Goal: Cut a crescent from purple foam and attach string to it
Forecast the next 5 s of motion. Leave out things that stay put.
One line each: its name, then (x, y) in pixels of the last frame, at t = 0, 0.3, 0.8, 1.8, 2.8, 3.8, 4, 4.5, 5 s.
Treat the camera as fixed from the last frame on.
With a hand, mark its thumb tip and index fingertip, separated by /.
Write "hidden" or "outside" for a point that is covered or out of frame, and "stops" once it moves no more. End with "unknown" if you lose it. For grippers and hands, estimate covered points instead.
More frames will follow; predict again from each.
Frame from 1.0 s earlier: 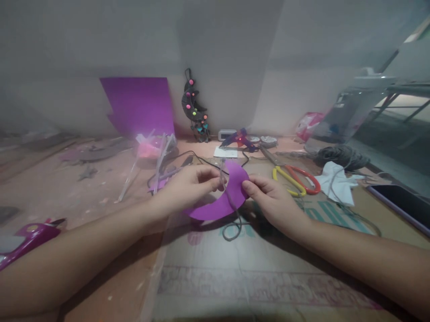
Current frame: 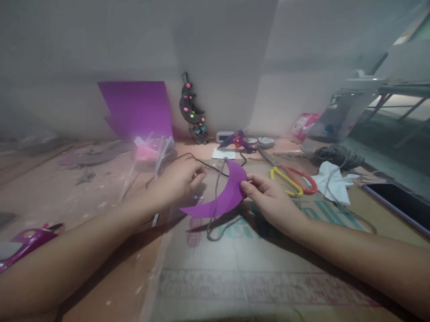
purple foam crescent: (226, 199) (225, 200) (216, 188) (219, 199) (223, 202) (223, 207) (222, 207) (220, 206) (223, 209)
grey yarn string: (212, 217) (211, 218) (209, 219) (245, 206) (249, 184) (247, 186) (251, 185) (241, 191) (238, 191)
left hand: (203, 176)/(205, 176) (221, 183)/(223, 185) (215, 176)/(212, 180) (218, 187)/(216, 193) (221, 191)/(225, 194) (221, 197)/(224, 201) (221, 197)/(222, 202) (220, 194)/(223, 198) (221, 199)/(224, 204)
right hand: (238, 183)/(235, 188) (234, 185)/(233, 189) (230, 192)/(235, 189) (239, 181)/(241, 194) (246, 162)/(251, 172) (250, 168)/(241, 164) (260, 163)/(254, 158) (242, 174)/(241, 166) (234, 187)/(237, 187)

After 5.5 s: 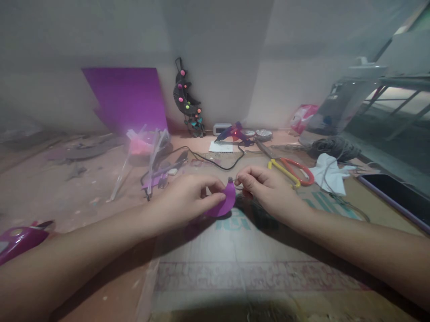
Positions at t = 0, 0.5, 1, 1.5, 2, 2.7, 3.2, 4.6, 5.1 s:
purple foam crescent: (223, 205) (223, 207) (222, 205) (218, 215) (218, 217) (220, 213) (219, 211) (217, 211) (215, 211)
grey yarn string: (238, 186) (233, 182) (231, 184) (229, 187) (229, 190) (228, 184) (228, 180) (229, 184) (226, 185)
left hand: (220, 195)/(222, 201) (221, 197)/(222, 202) (225, 190)/(226, 179) (224, 188)/(226, 185) (225, 189)/(224, 188) (224, 189)/(229, 176) (223, 187)/(228, 176) (228, 192)/(221, 187) (222, 187)/(220, 192)
right hand: (236, 174)/(237, 187) (231, 181)/(236, 194) (230, 188)/(232, 195) (229, 192)/(232, 201) (229, 194)/(231, 202) (228, 187)/(231, 195) (230, 182)/(230, 178) (225, 185)/(232, 192) (223, 188)/(228, 193)

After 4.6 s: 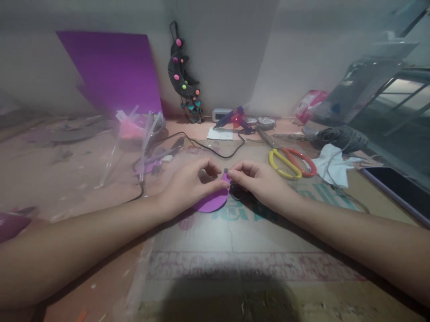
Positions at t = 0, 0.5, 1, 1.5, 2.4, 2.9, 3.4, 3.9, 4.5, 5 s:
left hand: (226, 182)/(219, 176) (220, 176)/(218, 181) (220, 176)/(221, 179) (222, 176)/(219, 178) (202, 154)/(205, 168) (216, 165)/(220, 169) (216, 162)/(211, 168) (221, 174)/(223, 164) (222, 174)/(226, 164) (223, 178)/(229, 168)
right hand: (224, 173)/(230, 181) (222, 177)/(227, 182) (222, 183)/(226, 186) (222, 180)/(227, 185) (224, 179)/(229, 182) (224, 179)/(230, 182) (224, 179)/(230, 182) (224, 178)/(228, 181) (230, 167)/(230, 178) (228, 168)/(228, 175)

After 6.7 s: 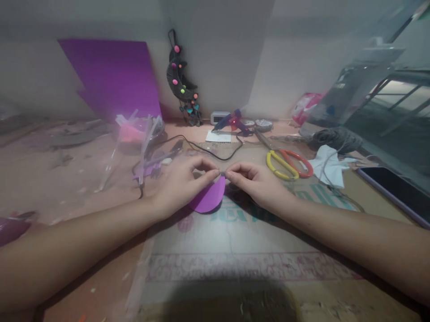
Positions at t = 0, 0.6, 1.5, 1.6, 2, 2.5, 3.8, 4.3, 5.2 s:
purple foam crescent: (210, 199) (210, 201) (210, 199) (212, 198) (217, 198) (217, 194) (217, 198) stops
grey yarn string: (224, 174) (224, 176) (225, 173) (225, 171) (228, 171) (228, 169) (233, 190) stops
left hand: (218, 171)/(217, 175) (221, 175)/(221, 179) (215, 167)/(220, 172) (218, 170)/(219, 176) (224, 185)/(220, 182) (222, 180)/(221, 185) (223, 183)/(221, 189) stops
right hand: (223, 174)/(226, 180) (223, 176)/(224, 181) (224, 173)/(226, 179) (225, 170)/(228, 177) (228, 167)/(230, 176) (227, 168)/(227, 174) (228, 167)/(229, 179) (226, 172)/(225, 174) (225, 170)/(226, 173)

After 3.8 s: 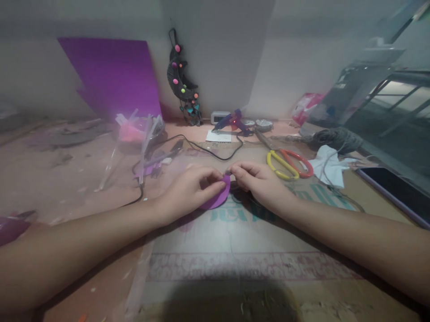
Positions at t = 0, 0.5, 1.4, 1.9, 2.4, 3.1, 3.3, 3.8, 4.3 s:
left hand: (224, 183)/(222, 189) (223, 182)/(222, 189) (224, 182)/(223, 189) (223, 182)/(221, 190) (223, 180)/(222, 186) (223, 179)/(222, 186) (223, 178)/(223, 184) (223, 178)/(223, 180) (221, 176)/(221, 178)
right hand: (229, 167)/(229, 179) (227, 172)/(226, 174) (226, 170)/(226, 173) (225, 174)/(226, 176) (227, 172)/(226, 175) (226, 171)/(228, 170) (227, 171)/(230, 176) (228, 164)/(234, 181) (229, 164)/(236, 184)

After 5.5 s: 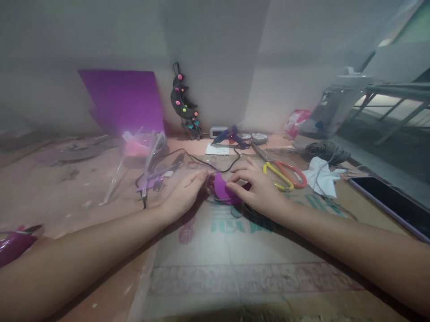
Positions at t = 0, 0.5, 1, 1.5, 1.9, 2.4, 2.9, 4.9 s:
purple foam crescent: (226, 191) (226, 194) (232, 197) (233, 206) (233, 207) (230, 203) (226, 194) (227, 192)
grey yarn string: (222, 201) (227, 204) (236, 215) (237, 220) (237, 220) (238, 215) (239, 211) (238, 214)
blue hot glue gun: (229, 136) (229, 136) (229, 136) (230, 134) (228, 132) (255, 130) (271, 162) (254, 180)
left hand: (211, 171)/(217, 183) (217, 176)/(215, 189) (212, 173)/(208, 183) (217, 178)/(213, 186) (217, 178)/(213, 186) (216, 177)/(211, 183) (210, 175)/(205, 179) (213, 179)/(208, 184)
right hand: (226, 184)/(231, 190) (227, 182)/(230, 188) (245, 154)/(242, 157) (238, 144)/(237, 135) (229, 141)/(230, 137) (242, 137)/(241, 138) (258, 164)/(253, 168) (243, 187)/(242, 178)

